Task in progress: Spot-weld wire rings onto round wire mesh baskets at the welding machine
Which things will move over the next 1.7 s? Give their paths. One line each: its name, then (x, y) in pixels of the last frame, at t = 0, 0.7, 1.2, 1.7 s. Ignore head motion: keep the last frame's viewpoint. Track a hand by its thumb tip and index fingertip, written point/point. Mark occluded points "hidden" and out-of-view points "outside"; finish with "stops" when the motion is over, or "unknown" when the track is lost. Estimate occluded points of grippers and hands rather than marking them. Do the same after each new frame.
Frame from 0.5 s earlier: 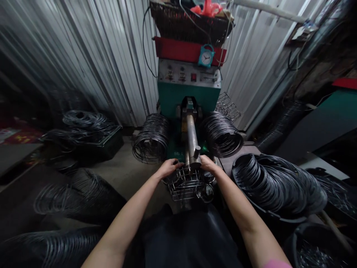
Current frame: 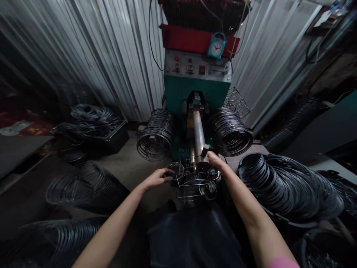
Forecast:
round wire basket: (191, 182) outside (44, 183) (66, 184)
wire grid jig: (195, 181) (194, 195) (181, 205) (180, 212)
left hand: (173, 176)/(175, 173) (97, 239)/(105, 238) (51, 193)/(65, 190) (73, 194)/(79, 193)
right hand: (199, 158)/(199, 159) (199, 182)/(202, 185) (189, 199)/(194, 202) (186, 205)/(192, 208)

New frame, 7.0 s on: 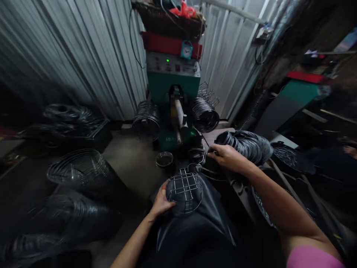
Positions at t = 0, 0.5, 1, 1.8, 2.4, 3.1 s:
wire ring: (211, 165) (184, 191) (185, 192) (184, 194) stops
left hand: (173, 201)/(169, 179) (167, 198)/(167, 185) (169, 187)/(167, 185) (168, 190)/(167, 184) (176, 212)/(164, 187) (165, 189)/(161, 183)
right hand: (209, 154)/(208, 155) (196, 171)/(199, 175) (199, 178)/(199, 179) (199, 182)/(195, 178) (198, 189)/(196, 179) (201, 188)/(199, 181)

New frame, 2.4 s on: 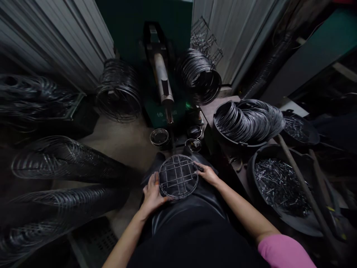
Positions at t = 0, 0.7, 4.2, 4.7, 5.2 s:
round wire basket frame: hidden hidden (119, 103) (121, 106) (94, 101)
left hand: (172, 195)/(158, 172) (155, 179)/(153, 169) (152, 170)/(150, 158) (134, 124)/(137, 117) (94, 97)/(90, 87)

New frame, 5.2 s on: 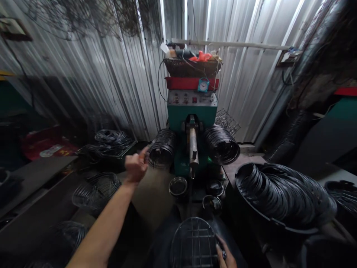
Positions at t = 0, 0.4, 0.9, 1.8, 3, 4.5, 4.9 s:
wire grid jig: (194, 244) (193, 253) (192, 251) (192, 253) (192, 253) hidden (195, 243)
wire ring: (194, 245) (193, 255) (192, 253) (192, 255) (192, 254) hidden hidden
round wire basket frame: (146, 158) (167, 204) (191, 255) (191, 251) (193, 249) hidden (198, 250)
left hand: (147, 156)/(147, 149) (154, 188)/(154, 186) (186, 213)/(188, 210) (177, 239)/(178, 227) outside/(172, 229) unknown
right hand: (216, 243)/(213, 235) (225, 235)/(222, 223) (212, 231)/(206, 225) (215, 241)/(209, 228) (211, 245)/(211, 233) (227, 227)/(227, 224) (231, 228)/(229, 224)

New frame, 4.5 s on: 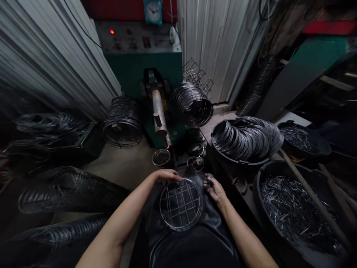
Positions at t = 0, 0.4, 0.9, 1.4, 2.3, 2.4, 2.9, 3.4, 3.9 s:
wire grid jig: hidden (180, 201) (177, 177) (177, 169) (177, 169) (177, 168) (174, 162) (167, 160) (168, 157)
round wire basket frame: hidden (180, 202) (177, 178) (177, 170) (177, 171) (177, 169) (174, 163) (167, 162) (168, 159)
right hand: (207, 178)/(207, 176) (209, 177)/(208, 175) (205, 185)/(203, 183) (185, 173)/(184, 172) (180, 177)/(175, 175) (179, 175)/(174, 174) (179, 170)/(171, 168) (174, 161)/(168, 159) (172, 156)/(168, 150)

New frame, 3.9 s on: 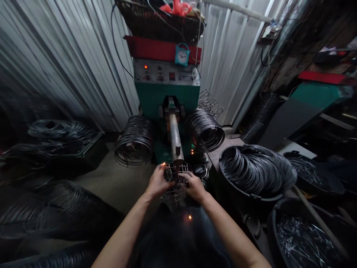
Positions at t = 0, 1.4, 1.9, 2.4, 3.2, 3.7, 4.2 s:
wire grid jig: (176, 183) (179, 176) (177, 177) (175, 176) (174, 191) (186, 204) (184, 201)
round wire basket frame: (176, 185) (179, 178) (176, 179) (175, 178) (174, 192) (186, 205) (184, 203)
left hand: (172, 182)/(170, 168) (173, 173)/(173, 160) (174, 174)/(174, 161) (171, 178)/(170, 160) (167, 197)/(159, 175) (183, 211)/(182, 191) (180, 208)/(178, 191)
right hand: (181, 183)/(178, 175) (212, 204)/(214, 205) (209, 209)/(209, 210) (200, 230)/(198, 228) (203, 235)/(199, 230) (197, 207)/(195, 199) (189, 211)/(184, 203)

